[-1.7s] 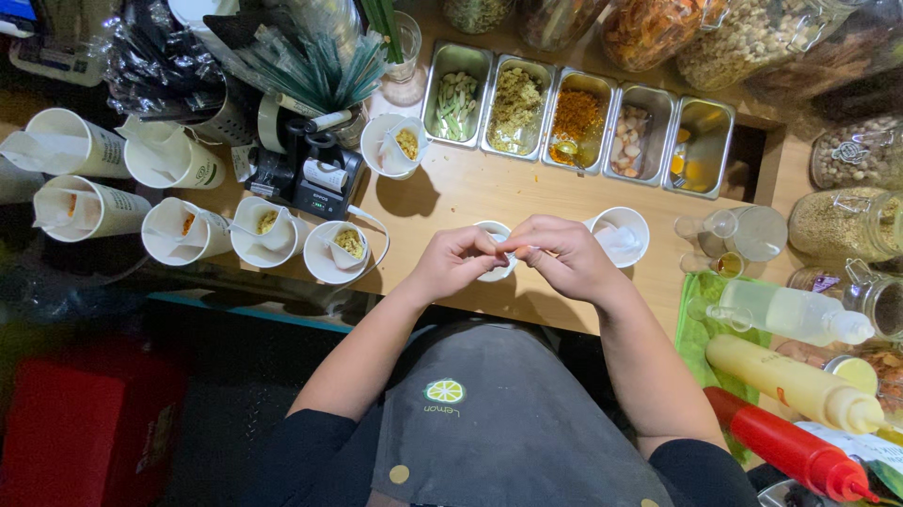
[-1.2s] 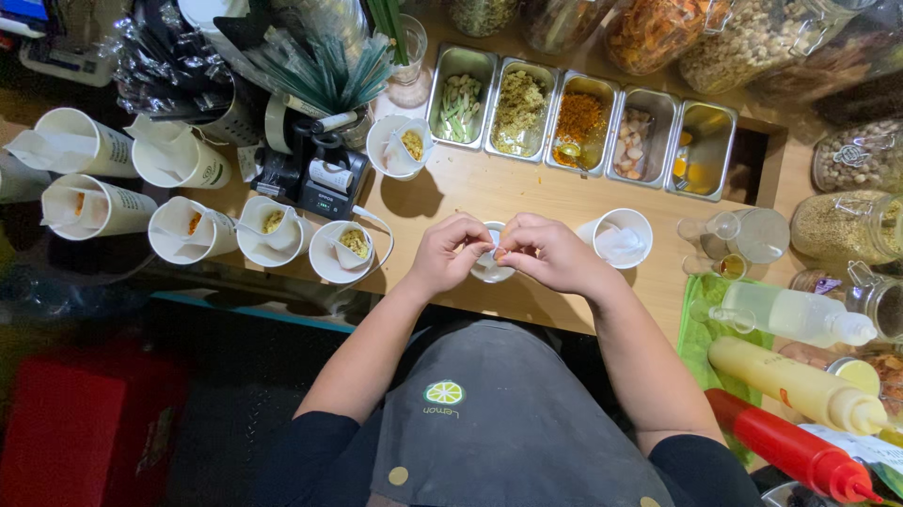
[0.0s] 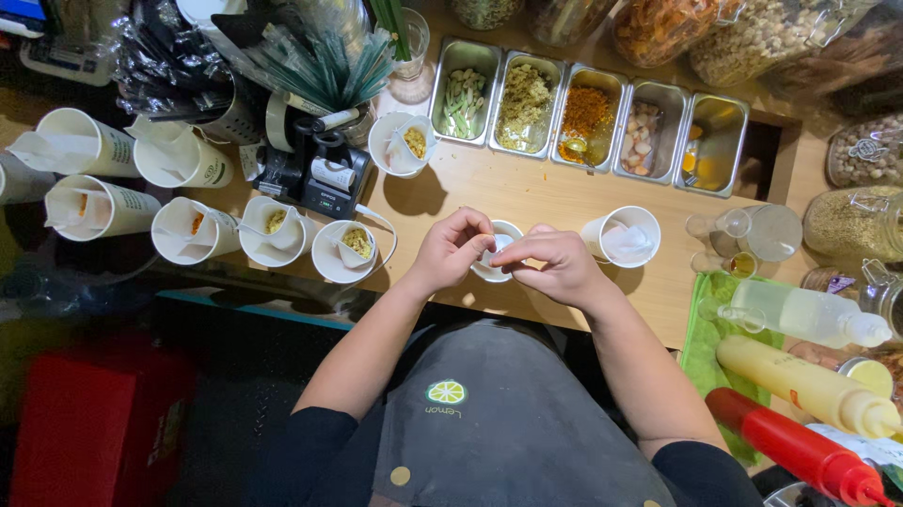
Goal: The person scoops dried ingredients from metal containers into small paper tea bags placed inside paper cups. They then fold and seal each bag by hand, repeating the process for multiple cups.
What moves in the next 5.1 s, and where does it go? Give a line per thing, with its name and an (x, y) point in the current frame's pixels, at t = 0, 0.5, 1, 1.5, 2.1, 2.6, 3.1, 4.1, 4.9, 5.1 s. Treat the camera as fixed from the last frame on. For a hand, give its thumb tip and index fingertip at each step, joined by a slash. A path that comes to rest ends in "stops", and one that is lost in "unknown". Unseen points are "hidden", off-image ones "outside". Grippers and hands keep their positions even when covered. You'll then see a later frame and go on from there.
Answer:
white paper cup: (495, 253) (495, 253) (495, 253) (495, 253) (625, 210) (622, 197) stops
white paper cup: (624, 237) (624, 237) (624, 237) (625, 245) (673, 229) (681, 214) stops
white paper cup: (401, 144) (401, 144) (401, 144) (401, 144) (401, 144) (401, 144) (413, 165) (510, 231) stops
white drawstring tea bag: (495, 249) (494, 245) (487, 254) (487, 254) (623, 209) (621, 196) stops
white drawstring tea bag: (409, 144) (409, 144) (409, 144) (409, 144) (409, 144) (409, 144) (432, 165) (480, 239) (480, 228) (486, 227)
left hand: (488, 240)/(487, 236) (476, 226)/(474, 227) (499, 308)/(508, 280) (465, 297)/(448, 233) (597, 241)/(595, 180) (465, 280)/(445, 245) (414, 274)/(405, 233) (454, 258)/(449, 254) (497, 311)/(497, 304) (492, 271)/(498, 258)
right hand: (515, 272)/(499, 260) (518, 261)/(519, 259) (534, 354)/(518, 311) (608, 267)/(644, 212) (641, 259)/(688, 185) (477, 215)/(460, 167) (451, 192)/(446, 179) (513, 240)/(507, 218) (495, 268)/(488, 269) (505, 277)/(497, 281)

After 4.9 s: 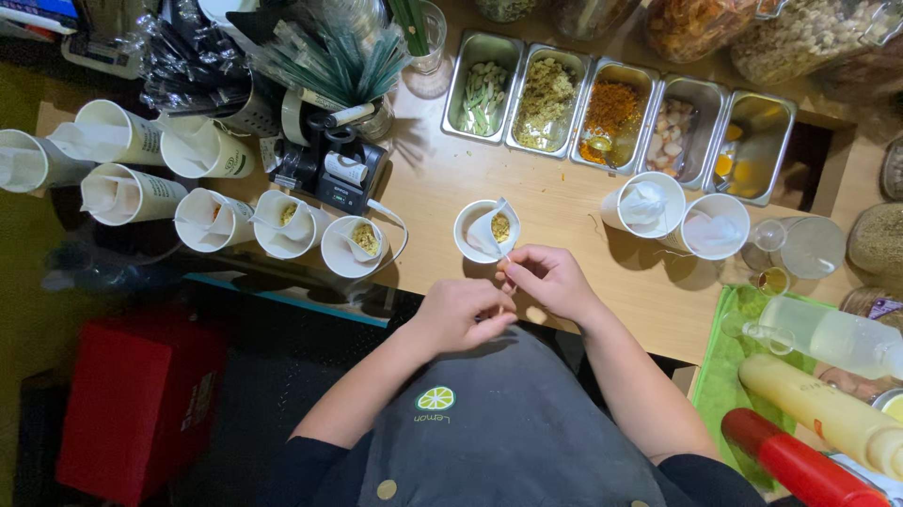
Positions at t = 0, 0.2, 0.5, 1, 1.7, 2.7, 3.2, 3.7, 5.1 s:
white drawstring tea bag: (492, 230) (497, 230) (507, 247) (515, 244) (509, 249) (509, 250) (507, 248) (505, 244) (521, 249)
left hand: (507, 315)/(507, 308) (504, 274)/(510, 262) (507, 257)/(517, 248) (518, 249)/(522, 237) (488, 250)/(502, 247) (506, 241)/(509, 238) (507, 235)/(509, 235) (468, 202)/(469, 205) (523, 260)/(526, 257)
right hand: (509, 269)/(503, 270) (518, 280)/(511, 284) (524, 321)/(514, 327) (516, 253)/(522, 213) (539, 252)/(532, 241) (530, 260)/(527, 256) (541, 260)/(526, 254) (557, 244)/(558, 252) (554, 250)/(538, 244)

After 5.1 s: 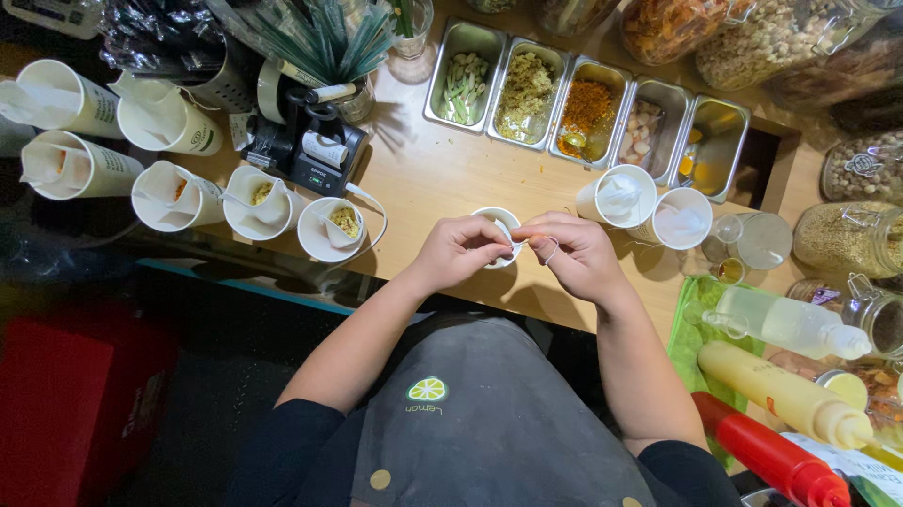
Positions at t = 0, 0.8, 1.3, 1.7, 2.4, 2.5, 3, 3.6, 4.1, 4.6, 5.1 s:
white paper cup: (494, 238) (494, 238) (494, 238) (494, 238) (601, 271) (612, 278) (633, 279) stops
white paper cup: (330, 230) (330, 230) (330, 230) (330, 230) (336, 232) (338, 229) (440, 229) (493, 219) stops
white drawstring tea bag: (501, 238) (495, 240) (487, 235) (492, 239) (610, 274) (622, 281) (636, 277) stops
white drawstring tea bag: (343, 224) (343, 224) (343, 224) (343, 224) (347, 225) (349, 224) (426, 230) (482, 233) (487, 209) (484, 212) (496, 217)
left hand: (502, 250)/(505, 248) (484, 228)/(486, 228) (470, 208)/(472, 209) (475, 298)/(474, 294) (359, 267)/(336, 192) (360, 262)/(347, 193) (428, 263)/(424, 200) (467, 228)/(465, 223) (479, 271)/(480, 273) (482, 259)/(486, 247) (491, 231)/(490, 220)
right hand: (533, 240)/(518, 234) (521, 250)/(511, 235) (545, 256)/(540, 257) (530, 296)/(533, 276) (595, 301)/(609, 242) (600, 311)/(628, 245) outside/(663, 497) (501, 247)/(517, 221) (518, 236)/(521, 240) (498, 261)/(491, 264) (520, 237)/(510, 217)

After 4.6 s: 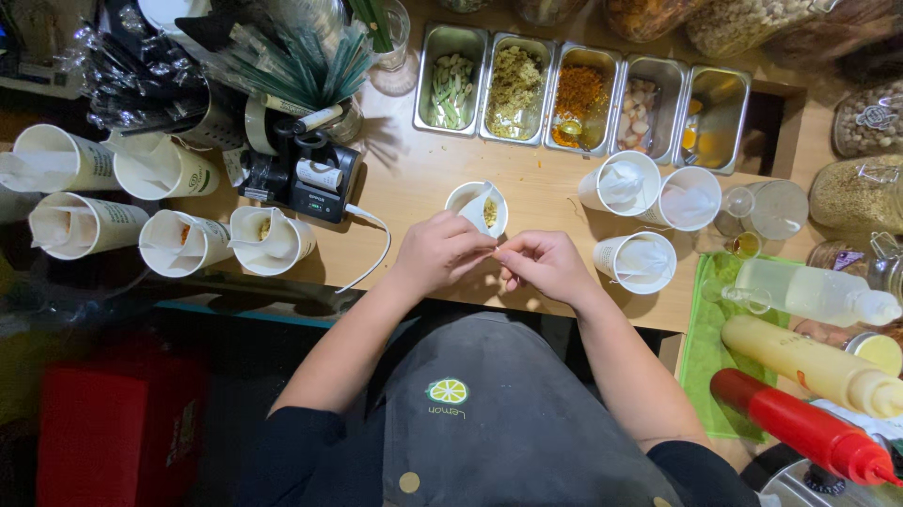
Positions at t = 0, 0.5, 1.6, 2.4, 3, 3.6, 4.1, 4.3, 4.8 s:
white drawstring tea bag: (484, 210) (496, 214) hidden (515, 232) (493, 225) (500, 213) (498, 224) stops
left hand: (488, 258)/(489, 245) (493, 228)/(491, 217) (504, 226)/(516, 215) (511, 235)/(513, 233) (495, 188)/(496, 189) (497, 197)/(497, 194) (487, 193)/(485, 193) (483, 209)/(489, 211) (506, 223)/(510, 218)
right hand: (504, 257)/(498, 260) (523, 231)/(511, 212) (506, 235)/(498, 227) (527, 194)/(527, 169) (503, 208)/(503, 195) (522, 203)/(513, 200) (551, 235)/(550, 234) (518, 212)/(516, 206) (503, 237)/(499, 228)

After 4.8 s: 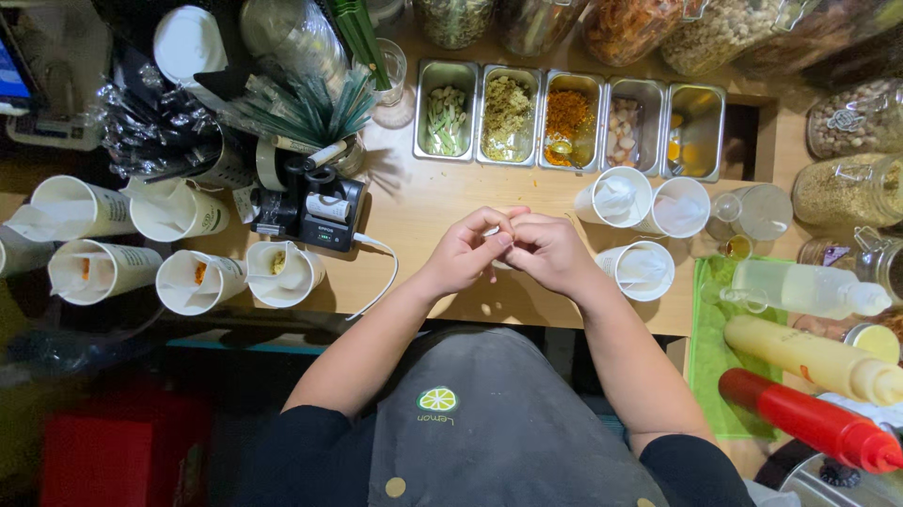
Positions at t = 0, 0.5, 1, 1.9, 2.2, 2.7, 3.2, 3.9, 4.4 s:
white paper cup: (639, 270) (639, 270) (639, 270) (639, 270) (639, 270) (650, 280) (662, 268) stops
white paper cup: (501, 245) (501, 245) (501, 245) (501, 245) (501, 245) (539, 207) (548, 188) stops
white paper cup: (284, 275) (284, 275) (284, 275) (284, 275) (284, 275) (284, 275) (284, 275) (309, 269) (478, 264)
white drawstring tea bag: (642, 269) (642, 269) (642, 269) (642, 269) (646, 275) (651, 281) (669, 267) stops
white drawstring tea bag: (501, 242) (507, 236) (501, 242) (496, 246) (492, 249) (531, 211) (540, 193) stops
white drawstring tea bag: (279, 265) (279, 265) (279, 265) (279, 265) (279, 265) (279, 265) (279, 265) (291, 262) (488, 257)
left hand: (506, 239)/(509, 234) (502, 238)/(501, 238) (496, 238)/(496, 236) (467, 215)/(463, 215) (469, 310)/(454, 280) (536, 234)/(523, 178) (474, 287)/(467, 257) (354, 312)/(278, 275) (489, 286)/(482, 231)
right hand: (504, 252)/(500, 244) (525, 224)/(510, 220) (512, 258)/(507, 253) (528, 283)/(529, 279) (584, 314)/(596, 259) (630, 301)/(649, 254) (532, 299)/(531, 266) (365, 289)/(356, 282) (510, 273)/(515, 253)

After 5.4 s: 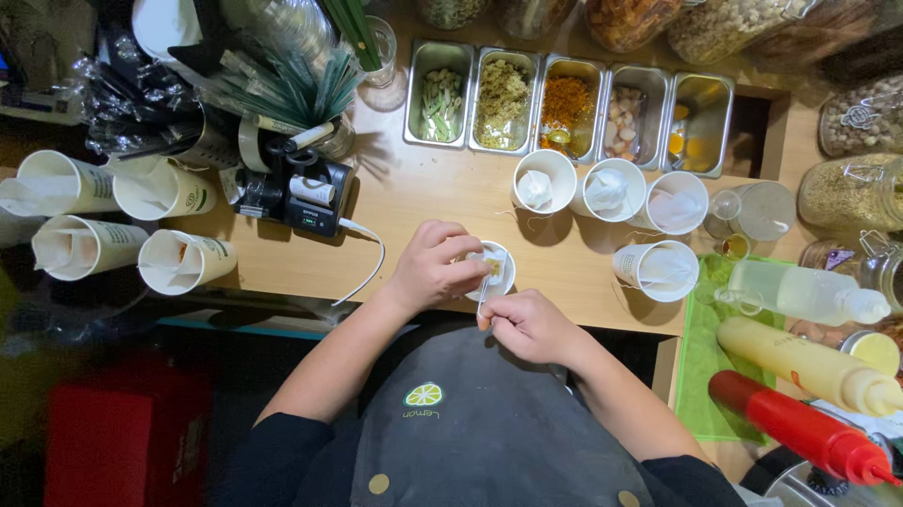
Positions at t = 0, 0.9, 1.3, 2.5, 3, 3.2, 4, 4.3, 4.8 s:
left hand: (481, 280)/(489, 266) (501, 281)/(511, 271) (500, 273)/(505, 261) (505, 277)/(516, 247) (499, 262)/(502, 257) (495, 267)/(497, 260) (488, 249)/(490, 247) (485, 247)/(486, 244) (469, 259)/(468, 259)
right hand: (500, 320)/(490, 327) (524, 301)/(520, 267) (516, 273)/(529, 242) (520, 262)/(499, 259) (518, 266)/(493, 258) (526, 238)/(514, 230) (518, 281)/(504, 272) (528, 263)/(523, 265) (518, 264)/(513, 264)

